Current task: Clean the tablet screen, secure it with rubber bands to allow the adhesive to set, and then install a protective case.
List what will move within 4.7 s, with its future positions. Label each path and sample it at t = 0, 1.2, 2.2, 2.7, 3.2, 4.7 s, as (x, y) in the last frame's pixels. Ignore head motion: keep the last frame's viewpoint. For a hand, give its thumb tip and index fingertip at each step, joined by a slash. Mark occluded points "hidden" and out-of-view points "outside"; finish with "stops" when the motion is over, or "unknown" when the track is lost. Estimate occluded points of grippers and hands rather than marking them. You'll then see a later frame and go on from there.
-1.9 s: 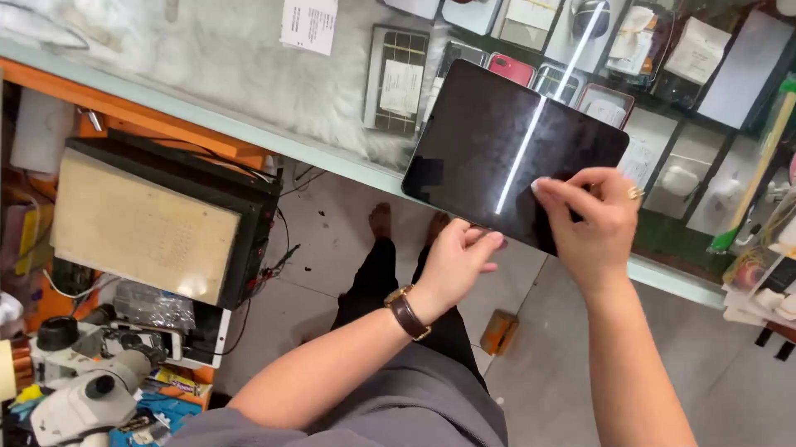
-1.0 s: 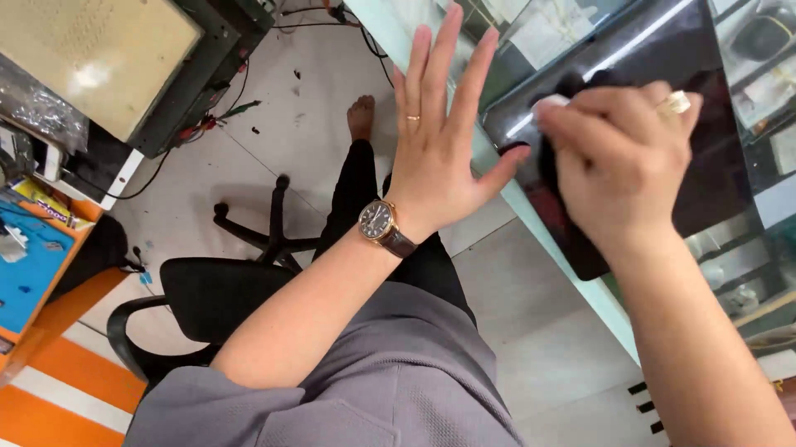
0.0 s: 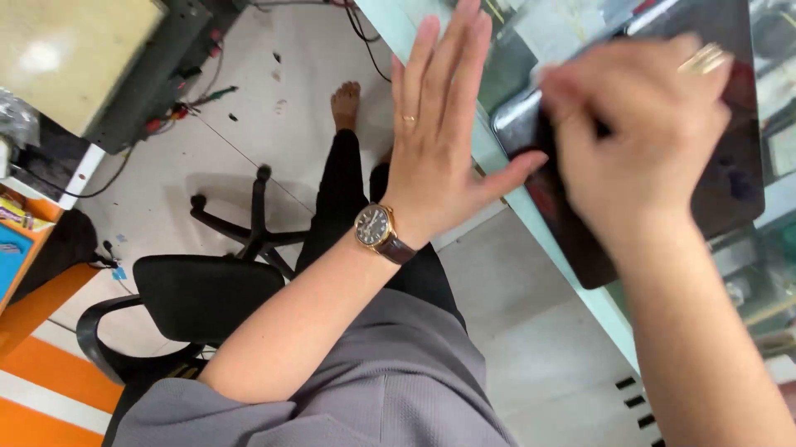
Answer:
tablet with black bezel: (634, 139) (606, 179) (607, 134) (620, 155) hidden (659, 153)
small white cleaning wipe: (541, 77) (520, 117) (518, 153) (524, 157) (555, 233) (726, 176)
left hand: (547, 152)/(480, 32) (562, 183)/(466, 56) (519, 215)/(474, 70) (557, 95)/(586, 48) unknown
right hand: (558, 67)/(553, 87) (563, 77)/(539, 117) (516, 135)/(526, 166) (536, 153)/(528, 164) (557, 224)/(559, 240) (740, 158)/(746, 175)

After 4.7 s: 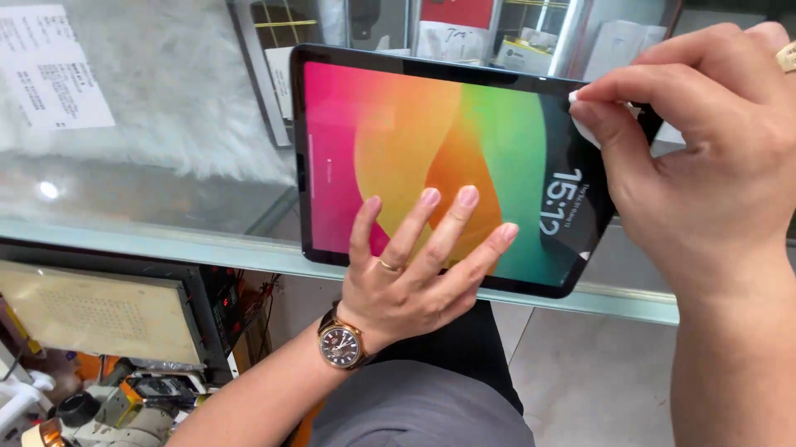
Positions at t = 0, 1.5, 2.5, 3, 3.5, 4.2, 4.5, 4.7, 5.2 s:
tablet with black bezel: (454, 171) (456, 172) (446, 171) (445, 166) (457, 171) (465, 179) (461, 183) (457, 187) (452, 193)
small white cleaning wipe: (581, 112) (567, 108) hidden hidden (658, 108) (632, 190) (650, 160) (656, 152) (663, 148)
left hand: (482, 264)/(514, 227) (491, 262)/(517, 225) (512, 303)/(513, 228) (510, 298)/(508, 224) (517, 302)/(517, 222) (534, 297)/(526, 227) stops
right hand: (583, 81)/(597, 99) (582, 70)/(580, 83) unknown

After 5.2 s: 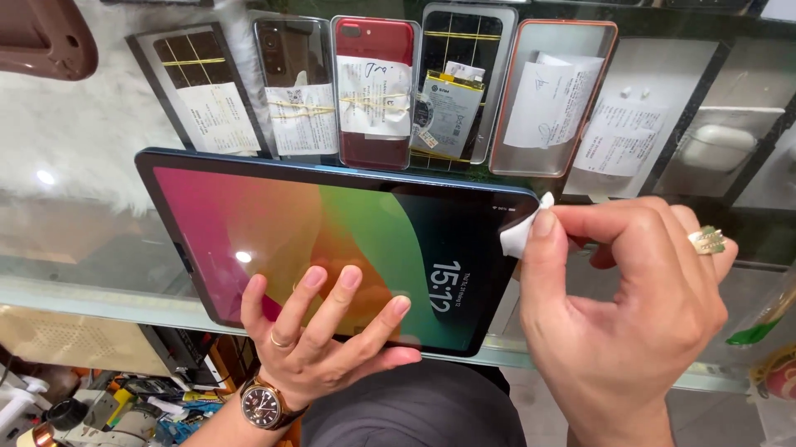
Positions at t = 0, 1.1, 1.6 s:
tablet with black bezel: (338, 255) (339, 225) (340, 261)
small white cleaning wipe: (522, 230) (473, 331) (479, 349)
left hand: (423, 357)/(404, 303) (414, 362)/(404, 289) (400, 380)/(405, 288)
right hand: (550, 205)/(555, 249) (500, 319)/(497, 351) (485, 354)/(490, 363)

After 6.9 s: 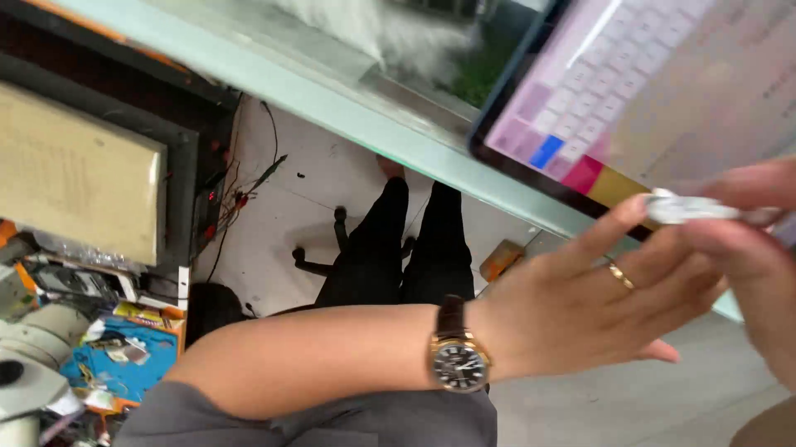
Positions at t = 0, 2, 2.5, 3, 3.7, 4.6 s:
tablet with black bezel: (672, 87) (739, 112) (764, 86) outside outside (776, 134)
small white cleaning wipe: (687, 209) hidden outside outside hidden outside
left hand: (665, 339)/(733, 256) (752, 263)/(725, 218) (750, 277)/(732, 204) (794, 323)/(750, 198) (687, 169)/(680, 67) (669, 79)/outside

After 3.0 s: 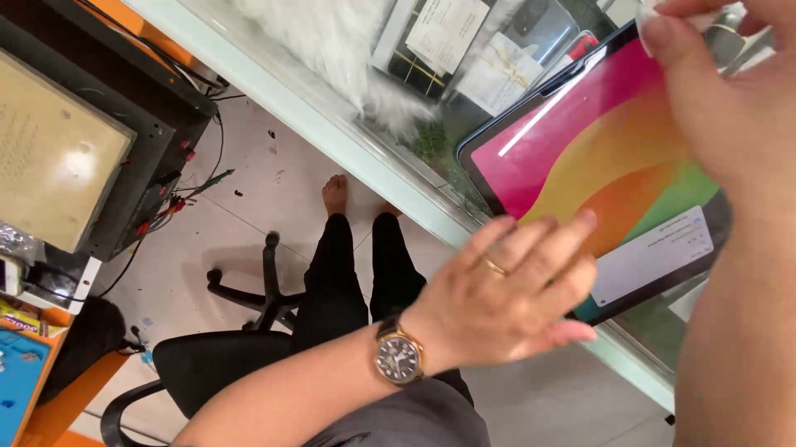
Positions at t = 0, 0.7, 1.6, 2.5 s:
tablet with black bezel: (609, 174) (623, 176) (604, 224) (645, 194)
small white cleaning wipe: (649, 22) hidden (625, 335) hidden
left hand: (603, 343)/(585, 261) (550, 237)/(548, 173) (542, 178)/(538, 115) (595, 276)/(638, 241)

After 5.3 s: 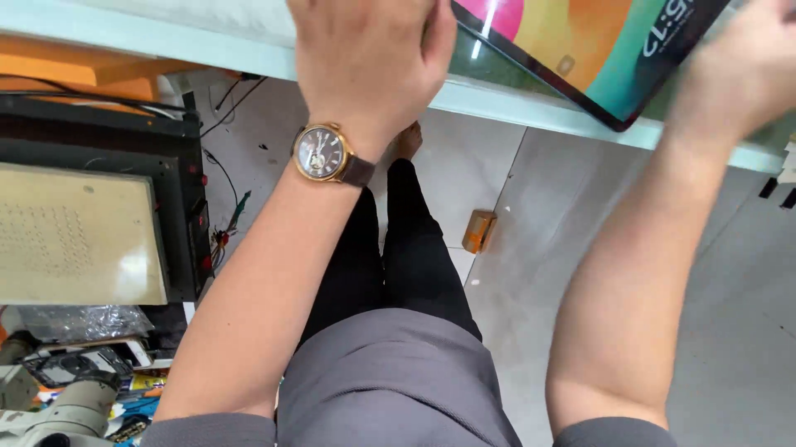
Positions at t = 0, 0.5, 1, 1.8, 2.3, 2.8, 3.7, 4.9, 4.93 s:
tablet with black bezel: (585, 25) (541, 26) (575, 33) (586, 7) outside outside outside outside outside
small white cleaning wipe: hidden hidden hidden (655, 52) (678, 10) outside hidden outside outside
left hand: outside/(422, 9) outside outside outside outside outside outside (414, 3)/outside (414, 3)/outside

